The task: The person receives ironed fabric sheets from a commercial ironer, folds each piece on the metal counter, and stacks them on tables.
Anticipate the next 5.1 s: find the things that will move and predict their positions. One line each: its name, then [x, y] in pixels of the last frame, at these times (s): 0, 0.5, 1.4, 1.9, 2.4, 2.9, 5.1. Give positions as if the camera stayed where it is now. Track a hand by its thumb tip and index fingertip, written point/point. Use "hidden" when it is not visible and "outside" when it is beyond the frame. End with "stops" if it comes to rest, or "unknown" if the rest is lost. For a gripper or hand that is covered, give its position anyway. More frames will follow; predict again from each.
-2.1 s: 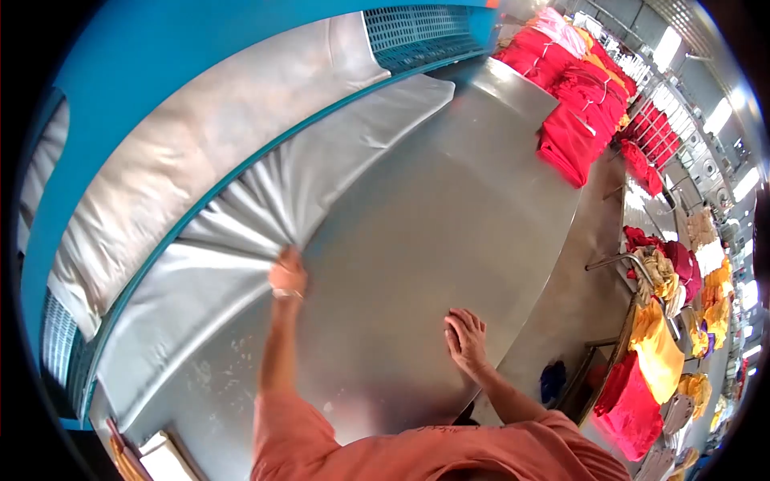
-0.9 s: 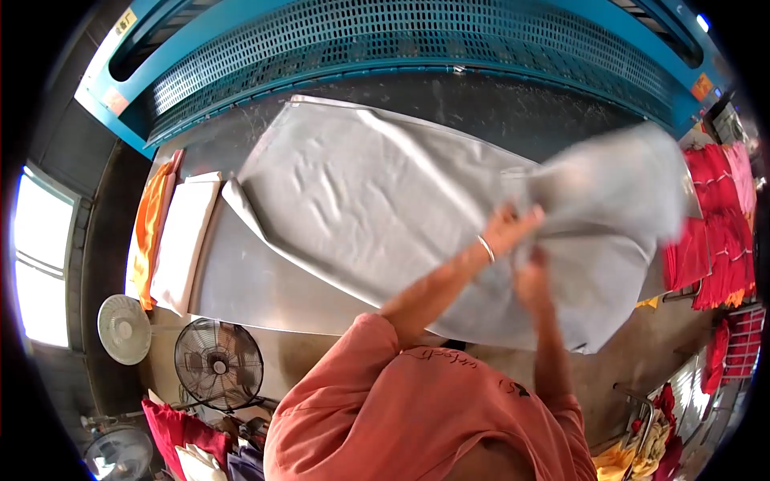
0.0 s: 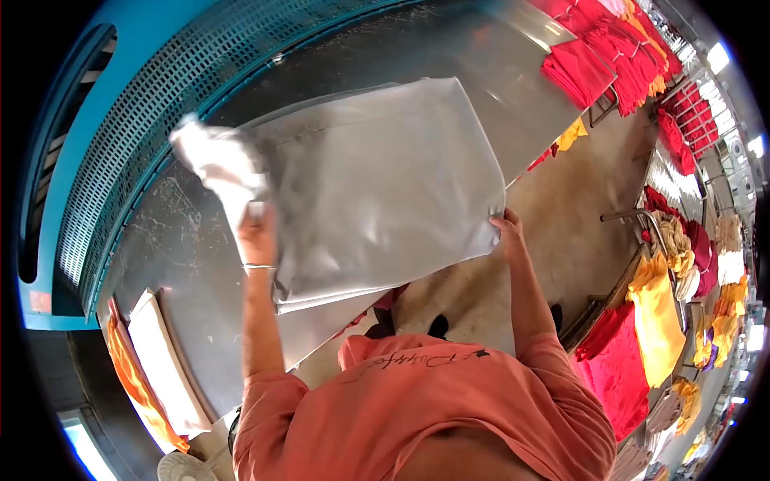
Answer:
grey fabric sheet: [367, 192] [373, 189] [440, 259] [555, 403] [575, 414] stops
silver satin sheet: [223, 47] [223, 47] [223, 47] [223, 47] [223, 47] [223, 47] [313, 203]
left hand: [271, 210]/[267, 204] [434, 274]/[409, 253] [337, 308]/[328, 287] [573, 437]/[586, 423] [516, 375]/[525, 361] [304, 195]/[306, 189] [219, 269]/[215, 267]
right hand: [493, 220]/[491, 207] [425, 196]/[418, 179] [470, 297]/[463, 293] [581, 477]/[583, 471] [554, 424]/[551, 419] [417, 219]/[417, 210] [414, 211]/[411, 200]

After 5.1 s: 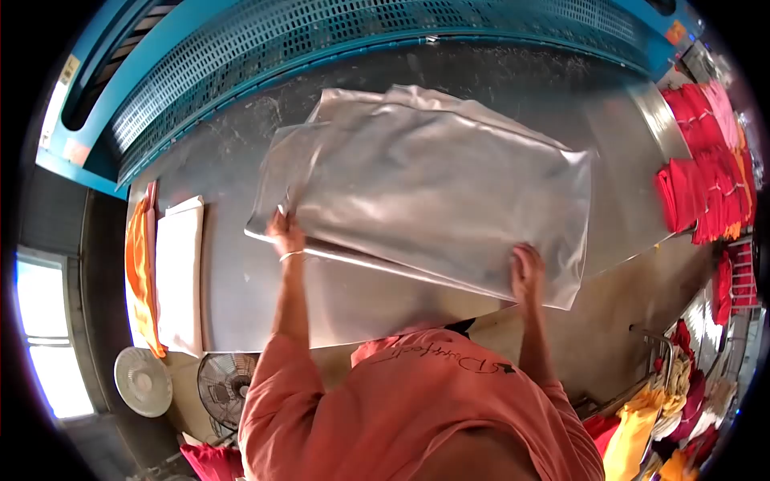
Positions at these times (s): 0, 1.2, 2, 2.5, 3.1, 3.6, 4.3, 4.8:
silver satin sheet: [427, 198] [464, 224] [499, 419] outside outside outside hidden hidden
pale pink scalloped sheet: hidden hidden hidden hidden hidden [360, 65] [360, 65] [340, 95]
left hand: [297, 208]/[292, 203] [415, 288]/[412, 280] [457, 394]/[472, 372] outside outside outside/[450, 480] [352, 115]/[353, 108] [372, 135]/[372, 126]
right hand: [514, 259]/[518, 249] [517, 259]/[509, 246] [493, 424]/[495, 416] outside outside outside [459, 230]/[461, 218] [452, 216]/[452, 204]

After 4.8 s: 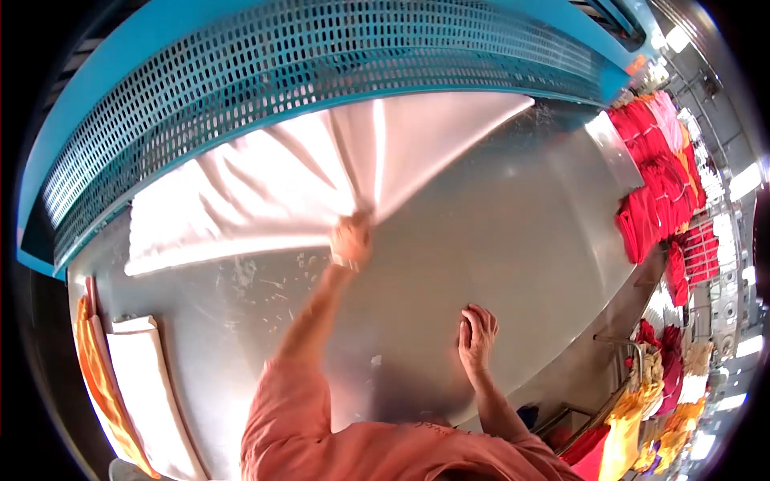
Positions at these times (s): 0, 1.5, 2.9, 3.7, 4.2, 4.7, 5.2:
pale pink scalloped sheet: [319, 174] [379, 302] [316, 379] [161, 403] [155, 409] stops
pale pink scalloped sheet: hidden hidden [303, 119] [303, 119] [303, 119] [341, 125] [358, 187]
left hand: [365, 230]/[364, 220] [244, 370]/[221, 368] [293, 469]/[289, 458] [189, 474]/[184, 471] [220, 412]/[196, 409] [365, 155]/[363, 136] [410, 276]/[416, 266]
right hand: [466, 322]/[467, 312] [519, 332]/[520, 326] [355, 311]/[357, 296] [218, 345]/[217, 338] [494, 264]/[494, 257] [523, 256]/[523, 246] [526, 248]/[525, 240]

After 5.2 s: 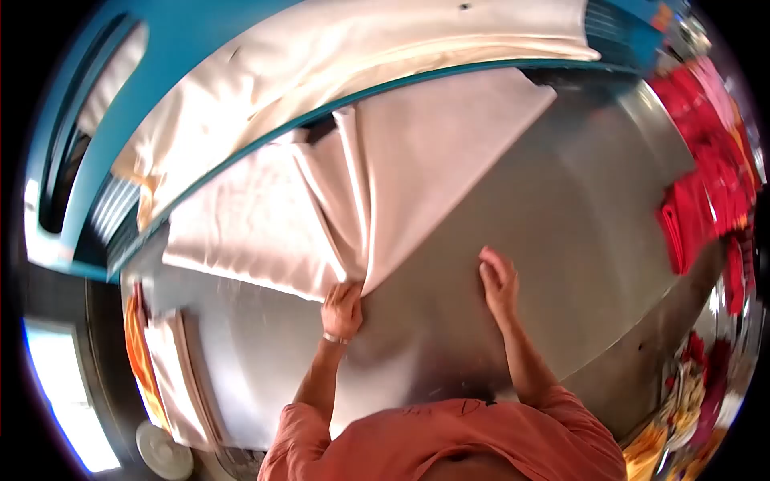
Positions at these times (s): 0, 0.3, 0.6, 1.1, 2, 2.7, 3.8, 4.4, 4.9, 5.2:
pale pink scalloped sheet: [349, 192] [333, 253] [372, 261] [347, 250] [337, 238] [311, 314] [180, 363] stops
left hand: [346, 292]/[350, 283] [272, 395]/[270, 385] [356, 409]/[356, 397] [241, 305]/[240, 301] [351, 376]/[346, 365] [259, 429]/[260, 419] outside outside outside outside
right hand: [487, 264]/[488, 254] [512, 261]/[499, 251] [606, 262]/[606, 253] [360, 357]/[353, 342] [281, 356]/[275, 341] [287, 348]/[292, 327] [214, 445]/[222, 450] outside outside outside

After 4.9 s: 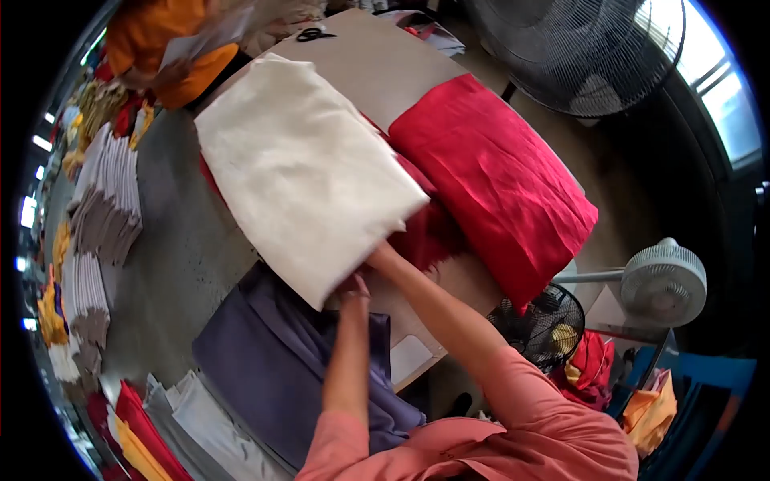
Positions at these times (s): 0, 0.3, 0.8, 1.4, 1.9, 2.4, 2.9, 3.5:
stack of cream and dark red cloths: [310, 178] [286, 134] [286, 124] stops
bright red folded cloth: [496, 183] [496, 183] [484, 157] [402, 62] stops
left hand: [327, 255]/[331, 244] [297, 206]/[305, 207] [415, 264]/[401, 240] [415, 263]/[401, 240] [402, 266]/[393, 245] outside outside outside
right hand: [344, 240]/[343, 230] [471, 247]/[475, 224] [518, 210]/[527, 204] [414, 142]/[431, 128] [513, 404]/[509, 395] outside outside outside

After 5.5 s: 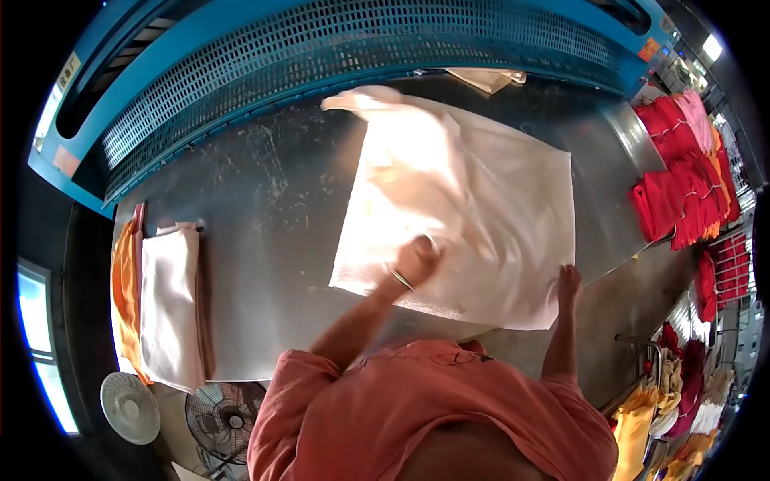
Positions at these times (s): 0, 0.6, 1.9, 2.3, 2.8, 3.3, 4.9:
ivory textured sheet: [457, 216] [434, 201] outside outside stops
beige satin sheet: [487, 79] [487, 79] [487, 79] [487, 79] [487, 79] [487, 79] [397, 197]
left hand: [441, 252]/[430, 242] [453, 304]/[448, 286] outside outside [329, 295]/[332, 287] [316, 121]/[317, 109] [370, 180]/[373, 167]
right hand: [562, 267]/[568, 266] [451, 193]/[437, 176] outside [265, 460]/[265, 456] [441, 236]/[441, 225] [443, 202]/[444, 190] [466, 235]/[465, 219]

